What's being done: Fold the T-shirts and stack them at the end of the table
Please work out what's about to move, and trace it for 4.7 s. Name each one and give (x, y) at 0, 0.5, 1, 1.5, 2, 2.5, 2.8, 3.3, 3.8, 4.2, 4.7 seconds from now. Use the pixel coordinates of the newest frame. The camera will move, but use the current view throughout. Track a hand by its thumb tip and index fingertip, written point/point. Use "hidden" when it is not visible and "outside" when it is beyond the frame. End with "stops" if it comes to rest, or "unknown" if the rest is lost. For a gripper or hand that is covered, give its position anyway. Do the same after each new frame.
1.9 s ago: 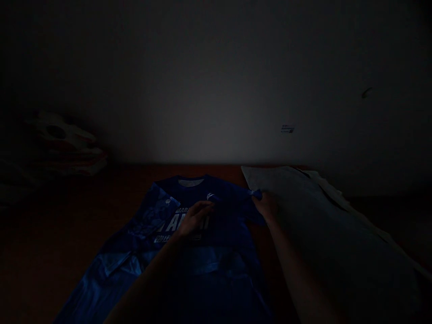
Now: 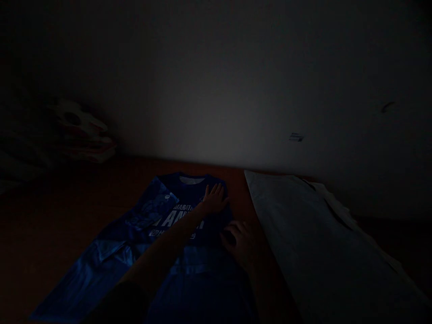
blue printed T-shirt: (172, 248) (168, 250) (168, 250) (179, 250) (181, 257) (182, 256) (180, 259) (183, 257) (187, 247) (187, 232) (187, 242)
left hand: (234, 199)/(230, 190) (177, 209)/(180, 197) (163, 221)/(166, 209) (132, 266)/(145, 236) (122, 261)/(132, 253) (113, 270)/(126, 248) (107, 260)/(116, 254) (121, 236)/(121, 235) (125, 198)/(122, 204) (122, 232)/(124, 228) (96, 269)/(106, 261)
right hand: (223, 233)/(223, 232) (228, 227)/(225, 224) (218, 226)/(222, 211) (246, 273)/(244, 253) (244, 276)/(243, 261) (251, 287)/(248, 272) (260, 270)/(258, 266) (256, 271)/(246, 255) (259, 212)/(254, 216) (253, 248)/(254, 241) (264, 279)/(264, 273)

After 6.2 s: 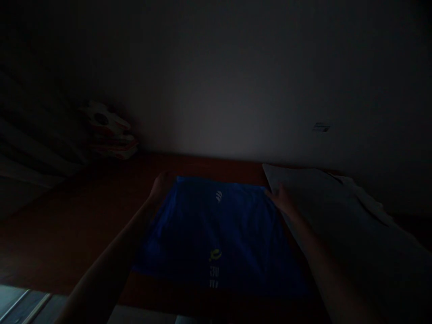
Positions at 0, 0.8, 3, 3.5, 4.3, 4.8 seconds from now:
blue printed T-shirt: (217, 232) (216, 234) (214, 241) (312, 215) (339, 237) (339, 237)
left hand: (178, 177)/(177, 174) (182, 243)/(186, 221) unknown
right hand: (264, 187)/(270, 183) (255, 244)/(255, 223) (285, 230)/(282, 226) outside/(427, 231) (278, 232)/(276, 227) (247, 215)/(248, 203)

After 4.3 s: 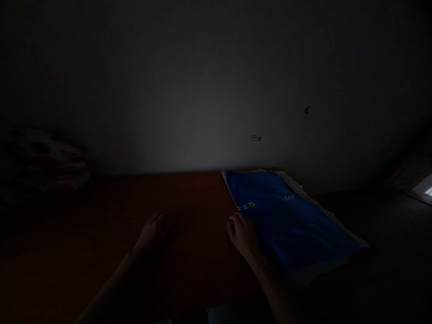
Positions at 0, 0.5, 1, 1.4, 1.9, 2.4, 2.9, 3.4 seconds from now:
left hand: (170, 221)/(173, 216) (162, 220)/(165, 218) (167, 213)/(168, 211) stops
right hand: (230, 221)/(229, 218) (207, 215)/(207, 205) (208, 209)/(208, 199) (208, 210)/(208, 202) (208, 210)/(208, 204) (208, 210)/(208, 204) (208, 210)/(208, 205) (212, 205)/(213, 200)

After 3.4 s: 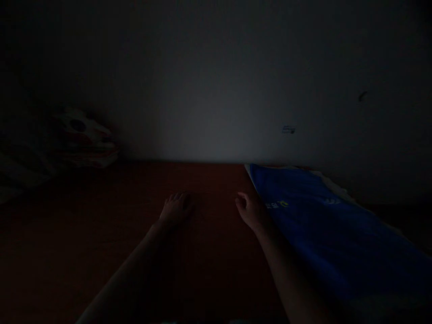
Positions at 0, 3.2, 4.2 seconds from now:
blue printed T-shirt: (317, 225) (204, 232) (115, 184)
left hand: (194, 203)/(190, 196) (202, 214)/(198, 210) (137, 214)/(136, 208)

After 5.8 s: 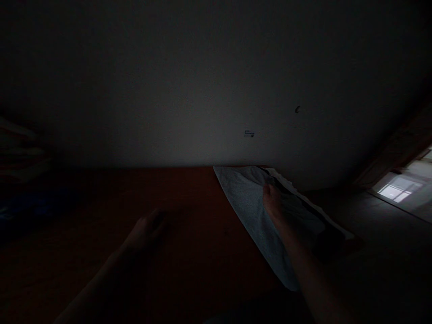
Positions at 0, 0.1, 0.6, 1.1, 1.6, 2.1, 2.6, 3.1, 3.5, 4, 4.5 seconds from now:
light grey T-shirt: (265, 214) (266, 216) (225, 236) (212, 236) (175, 225) (154, 222) outside (17, 223) stops
black T-shirt: (323, 229) (323, 229) (323, 229) (323, 229) (323, 229) (323, 229) (323, 229) (323, 229) (323, 229) (323, 229) (284, 217)
left hand: (167, 221)/(167, 219) (168, 221)/(168, 217) (159, 229)/(157, 195) (172, 245)/(164, 198) (157, 219)/(155, 207) (114, 213)/(113, 207) outside (140, 223)/(144, 217) (160, 215)/(158, 214) (164, 215)/(161, 213) (164, 216)/(163, 215)
right hand: (265, 183)/(258, 188) (256, 178)/(247, 181) (217, 175)/(216, 177) (202, 217)/(199, 209) (163, 213)/(170, 207) (199, 198)/(205, 198) (194, 202)/(201, 200) (195, 201)/(200, 200) (194, 204)/(193, 205) (254, 194)/(259, 201) (264, 201)/(264, 204)

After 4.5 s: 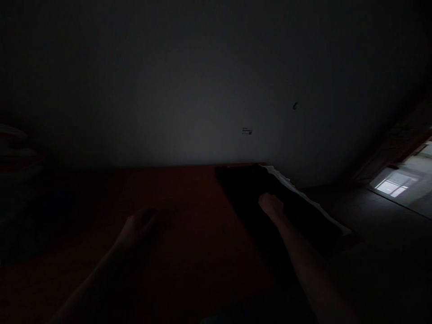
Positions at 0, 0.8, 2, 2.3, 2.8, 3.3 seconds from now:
black T-shirt: (280, 214) (178, 238) (130, 213) outside outside outside
left hand: (159, 216)/(159, 215) (140, 203)/(147, 194) (106, 221)/(103, 192) outside (138, 222)/(143, 212) (172, 213)/(172, 209)
right hand: (261, 198)/(261, 201) (212, 164)/(207, 171) (201, 201)/(203, 202) (193, 203)/(197, 206) (192, 199)/(195, 205) (204, 197)/(203, 202)

